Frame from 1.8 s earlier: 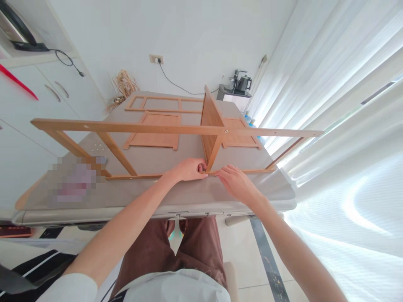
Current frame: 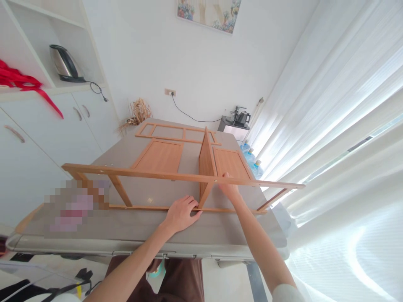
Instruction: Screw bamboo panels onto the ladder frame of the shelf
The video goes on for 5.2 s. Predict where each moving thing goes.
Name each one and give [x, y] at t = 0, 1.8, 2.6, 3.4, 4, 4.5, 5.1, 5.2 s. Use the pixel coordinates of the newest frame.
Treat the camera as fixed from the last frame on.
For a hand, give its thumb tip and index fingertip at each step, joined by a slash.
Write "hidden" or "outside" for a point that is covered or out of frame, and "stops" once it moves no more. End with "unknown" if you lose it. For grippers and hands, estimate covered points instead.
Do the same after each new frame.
bamboo shelf panel: [230, 164] [236, 160] [252, 165] [253, 170] stops
left hand: [200, 211]/[196, 209] [249, 187]/[248, 183] [261, 192]/[256, 188] [249, 245]/[247, 220] unknown
right hand: [221, 180]/[221, 178] [242, 184]/[250, 187] [268, 203]/[276, 204] [246, 192]/[246, 200] [244, 193]/[244, 202] stops

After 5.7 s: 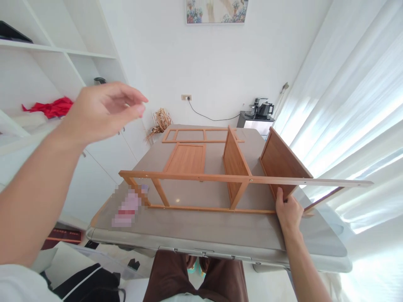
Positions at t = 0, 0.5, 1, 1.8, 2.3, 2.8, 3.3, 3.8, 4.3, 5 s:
bamboo shelf panel: [283, 165] [286, 165] [284, 163] [271, 160] [275, 158] [280, 155] [287, 155] [304, 168] [303, 169] [307, 172]
small metal screw: [144, 104] [238, 163] [290, 195] hidden hidden hidden hidden hidden [335, 164] [378, 185]
left hand: [150, 118]/[156, 112] [284, 251]/[289, 251] [294, 195]/[290, 193] [296, 185]/[292, 178] [309, 209]/[313, 209] [368, 176]/[369, 173] [318, 169]/[321, 170] [333, 172]/[342, 172] [337, 165]/[337, 163] [332, 179]/[341, 179]
right hand: [279, 191]/[281, 202] [279, 191]/[282, 203] [282, 196]/[282, 202] [271, 192]/[269, 187] unknown

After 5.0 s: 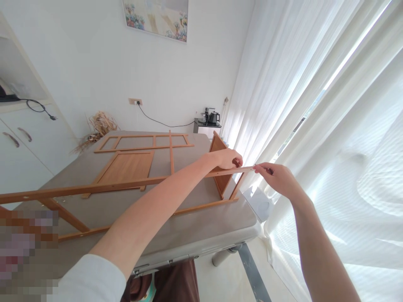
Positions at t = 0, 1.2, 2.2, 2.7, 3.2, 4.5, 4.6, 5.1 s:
left hand: [234, 168]/[240, 168] [236, 168]/[241, 170] [240, 167]/[244, 170] [240, 167]/[245, 169] [240, 166]/[245, 168] [242, 164]/[249, 167] [243, 164]/[249, 167] [250, 170]/[249, 167]
right hand: [257, 167]/[256, 173] [255, 173]/[255, 172] [253, 175]/[252, 169] [251, 170]/[251, 167] [250, 169]/[252, 168] [251, 170]/[253, 167] stops

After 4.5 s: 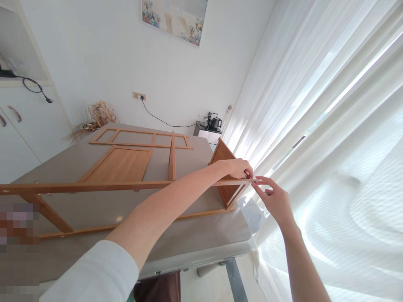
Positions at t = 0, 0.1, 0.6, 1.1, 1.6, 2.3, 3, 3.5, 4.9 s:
left hand: [245, 177]/[251, 180] [246, 177]/[252, 180] [255, 185]/[252, 180] unknown
right hand: [255, 184]/[256, 182] [256, 184]/[256, 182] [258, 186]/[255, 182] [257, 186]/[255, 184] [256, 187]/[256, 182] [256, 186]/[260, 188] [261, 194]/[260, 193] [258, 192]/[258, 191] [255, 191]/[256, 191]

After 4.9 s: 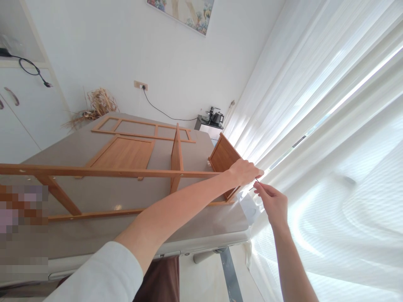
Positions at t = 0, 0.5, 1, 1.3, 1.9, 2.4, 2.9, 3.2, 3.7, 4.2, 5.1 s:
right hand: [256, 185]/[257, 185] [257, 183]/[254, 185] [256, 185]/[256, 186] [260, 188]/[260, 188] [262, 189]/[258, 186] [263, 189]/[259, 185] [264, 189]/[259, 185] [258, 186]/[258, 187] [257, 185]/[255, 186] unknown

